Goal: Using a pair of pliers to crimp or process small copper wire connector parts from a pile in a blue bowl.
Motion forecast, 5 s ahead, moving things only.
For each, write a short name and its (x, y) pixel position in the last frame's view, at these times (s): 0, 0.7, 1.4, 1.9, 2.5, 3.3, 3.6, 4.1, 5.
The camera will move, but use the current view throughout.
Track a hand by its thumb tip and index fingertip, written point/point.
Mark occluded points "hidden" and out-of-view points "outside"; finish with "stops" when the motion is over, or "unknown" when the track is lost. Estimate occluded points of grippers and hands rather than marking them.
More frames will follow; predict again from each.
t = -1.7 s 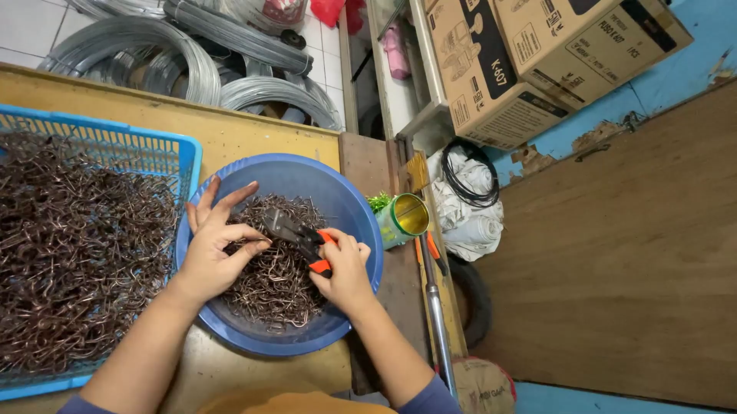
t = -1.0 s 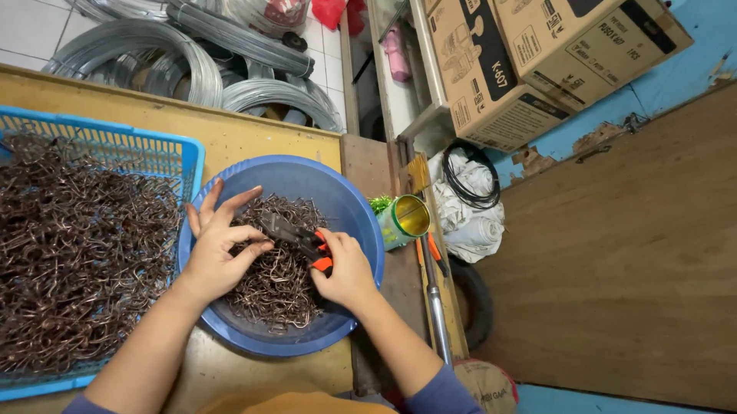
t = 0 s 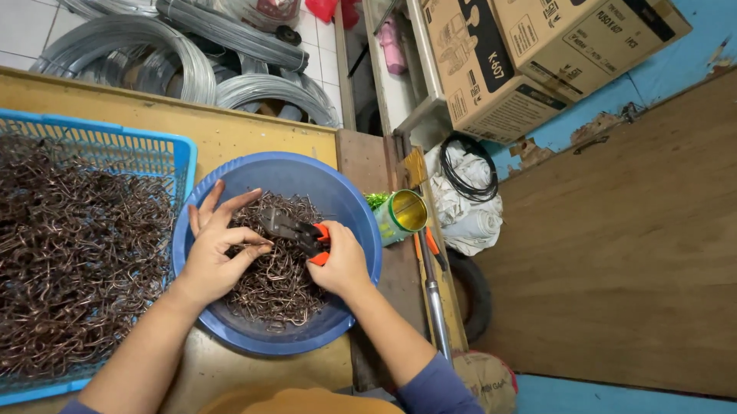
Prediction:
orange and black handled pliers: (303, 235) (300, 236) (305, 236) (303, 237) (302, 242) (341, 225) (328, 227) (315, 228) (323, 228)
left hand: (271, 247)/(269, 244) (262, 240)/(260, 240) (268, 244)/(266, 242) (270, 246)/(266, 242) (267, 243)/(263, 240) (289, 268)/(293, 234) (185, 211)/(177, 187) (145, 225)/(149, 212) (33, 187)/(56, 178)
right hand: (312, 259)/(317, 230) (313, 271)/(322, 228) (313, 261)/(321, 229) (311, 261)/(319, 238) (313, 265)/(322, 256) (327, 244)/(334, 252) (323, 247)/(339, 211) (313, 248)/(302, 236) (311, 250)/(322, 217)

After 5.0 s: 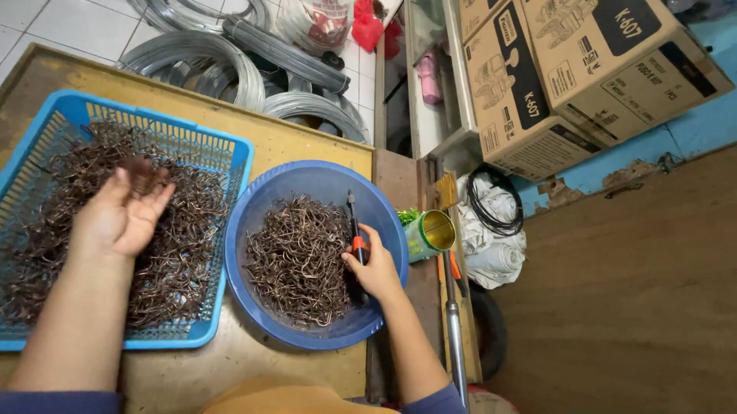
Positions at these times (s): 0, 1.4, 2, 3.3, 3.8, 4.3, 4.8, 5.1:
orange and black handled pliers: (357, 236) (365, 238) (344, 243) stops
small copper wire piece: hidden (308, 229) (299, 231) (306, 242) (308, 243) (312, 247) (312, 242) (309, 237)
left hand: (123, 167)/(141, 162) (303, 233)/(306, 228) (297, 228)/(300, 227) (304, 243)/(307, 238) (305, 243)/(307, 241) (309, 248)/(312, 245) (310, 242)/(313, 241) (305, 235)/(306, 233)
right hand: (344, 254)/(357, 225) (349, 259)/(361, 263) (347, 271)/(355, 267) (347, 269)/(355, 264) (349, 267)/(358, 236) (353, 270)/(361, 225) (344, 268)/(355, 238) (335, 279)/(362, 260)

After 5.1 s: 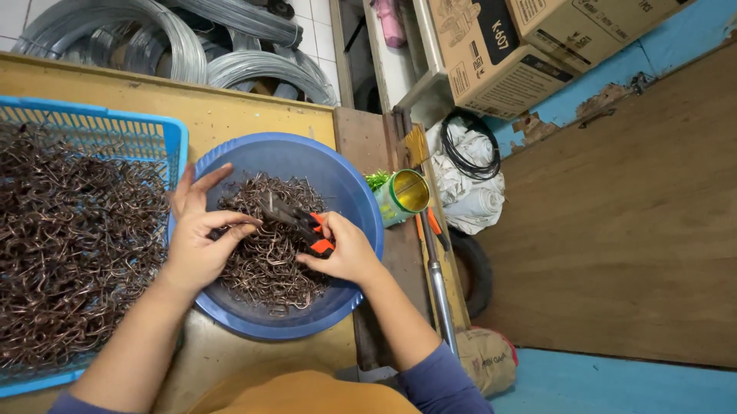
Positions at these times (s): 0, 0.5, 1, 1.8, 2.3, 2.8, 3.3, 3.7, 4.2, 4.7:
orange and black handled pliers: (305, 225) (305, 223) (306, 221) (305, 224) (307, 220) (315, 210) (314, 214) (313, 216) (302, 222) (301, 216)
left hand: (255, 222)/(257, 219) (256, 222)/(259, 218) (258, 227)/(261, 221) (255, 221)/(256, 215) (256, 219)/(257, 215) (268, 230)/(269, 226) (269, 237)/(269, 235) (285, 260)/(279, 243) (216, 240)/(219, 234) (26, 227)/(25, 201)
right hand: (303, 260)/(329, 236) (321, 256)/(317, 234) (317, 247)/(314, 210) (316, 247)/(321, 233) (317, 248)/(322, 231) (316, 234)/(330, 191) (386, 181)/(338, 213) (365, 184)/(350, 225) (354, 196)/(342, 240) (331, 203)/(313, 235)

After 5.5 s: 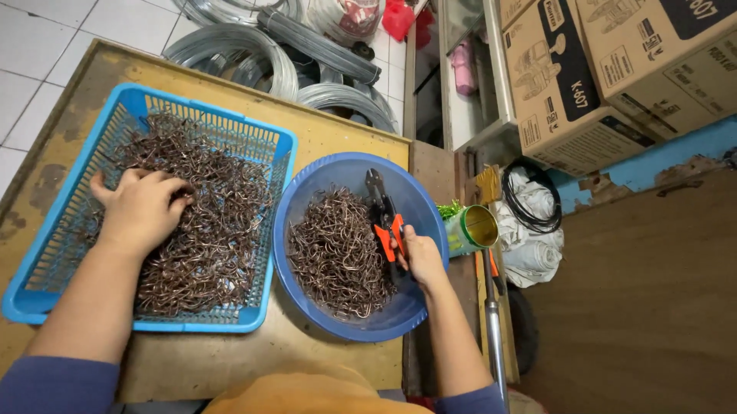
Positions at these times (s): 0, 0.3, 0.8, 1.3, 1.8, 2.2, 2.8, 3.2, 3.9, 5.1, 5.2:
orange and black handled pliers: (385, 221) (386, 218) (382, 223) (379, 226) (379, 221) (381, 220) (384, 222) (391, 224) (404, 221) stops
small copper wire piece: hidden hidden hidden hidden hidden (171, 176) (192, 194) (306, 214) (356, 220) hidden hidden
left hand: (188, 199)/(188, 190) (185, 201)/(185, 191) (180, 200)/(179, 196) (154, 184)/(156, 175) (164, 177)/(157, 169) (171, 182)/(159, 176) (189, 200)/(187, 188) (303, 236)/(302, 224) (343, 230)/(355, 228) (312, 220)/(313, 208) (306, 221)/(308, 210)
right hand: (408, 223)/(390, 251) (394, 232)/(407, 261) (394, 236)/(405, 258) (402, 237)/(382, 255) (387, 240)/(406, 262) (379, 246)/(386, 257) (397, 238)/(404, 258) (390, 237)/(400, 226) (402, 246)/(399, 223) (404, 263)/(402, 240) (405, 261)/(401, 238)

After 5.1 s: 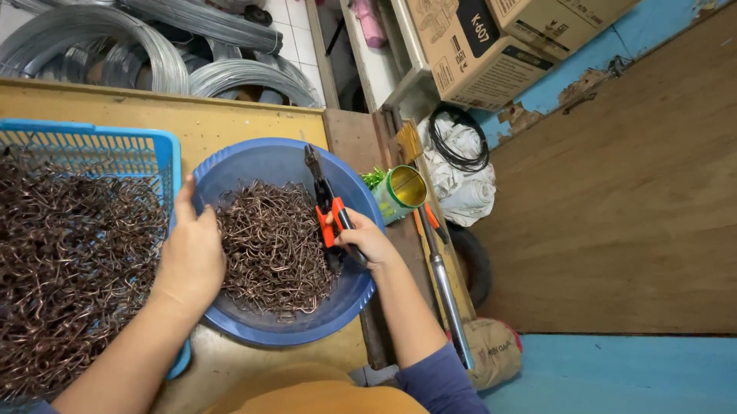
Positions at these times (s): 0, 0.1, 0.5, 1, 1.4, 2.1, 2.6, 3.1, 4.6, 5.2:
orange and black handled pliers: (327, 206) (327, 206) (326, 207) (340, 197) (306, 210) (299, 214) stops
left hand: (209, 233)/(207, 218) (202, 236)/(202, 221) (203, 242)/(204, 237) (251, 206)/(248, 206) (255, 210)/(250, 215) (254, 211)/(252, 212) (253, 208)/(251, 208) (252, 208)/(253, 210) (260, 213)/(258, 212) (257, 212)/(253, 211)
right hand: (335, 245)/(327, 222) (335, 244)/(326, 221) (335, 246)/(328, 224) (338, 241)/(335, 224) (321, 256)/(317, 238) (318, 259)/(313, 240) (318, 262)/(311, 239) (323, 254)/(315, 236) (315, 253)/(308, 204) (314, 248)/(315, 203)

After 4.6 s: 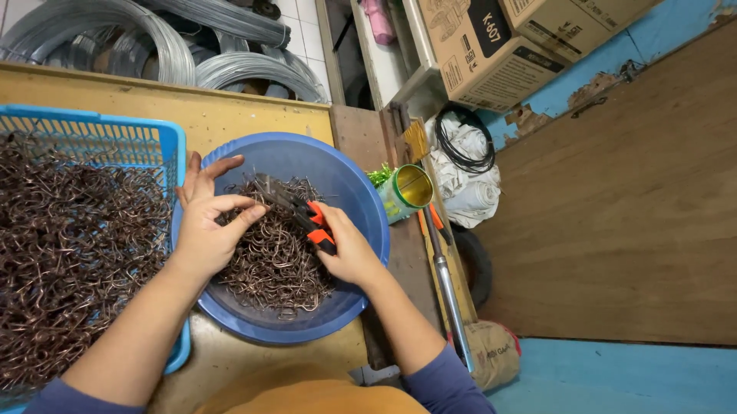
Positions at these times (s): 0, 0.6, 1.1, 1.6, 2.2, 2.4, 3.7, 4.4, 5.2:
orange and black handled pliers: (303, 212) (304, 212) (300, 208) (309, 210) (306, 216) (306, 217) (329, 203) (320, 208) (323, 208)
left hand: (265, 207)/(263, 206) (262, 206)/(257, 205) (262, 204)/(257, 202) (269, 213)/(266, 212) (270, 213)/(263, 213) (267, 211)/(261, 212) (273, 216)/(264, 206) (142, 197)/(116, 191) (121, 171)/(125, 157)
right hand: (319, 249)/(313, 199) (318, 244)/(320, 198) (311, 238)/(313, 233) (322, 241)/(324, 202) (315, 245)/(320, 221) (313, 244)/(321, 226) (327, 222)/(333, 207) (314, 227)/(330, 195) (318, 225)/(333, 220)

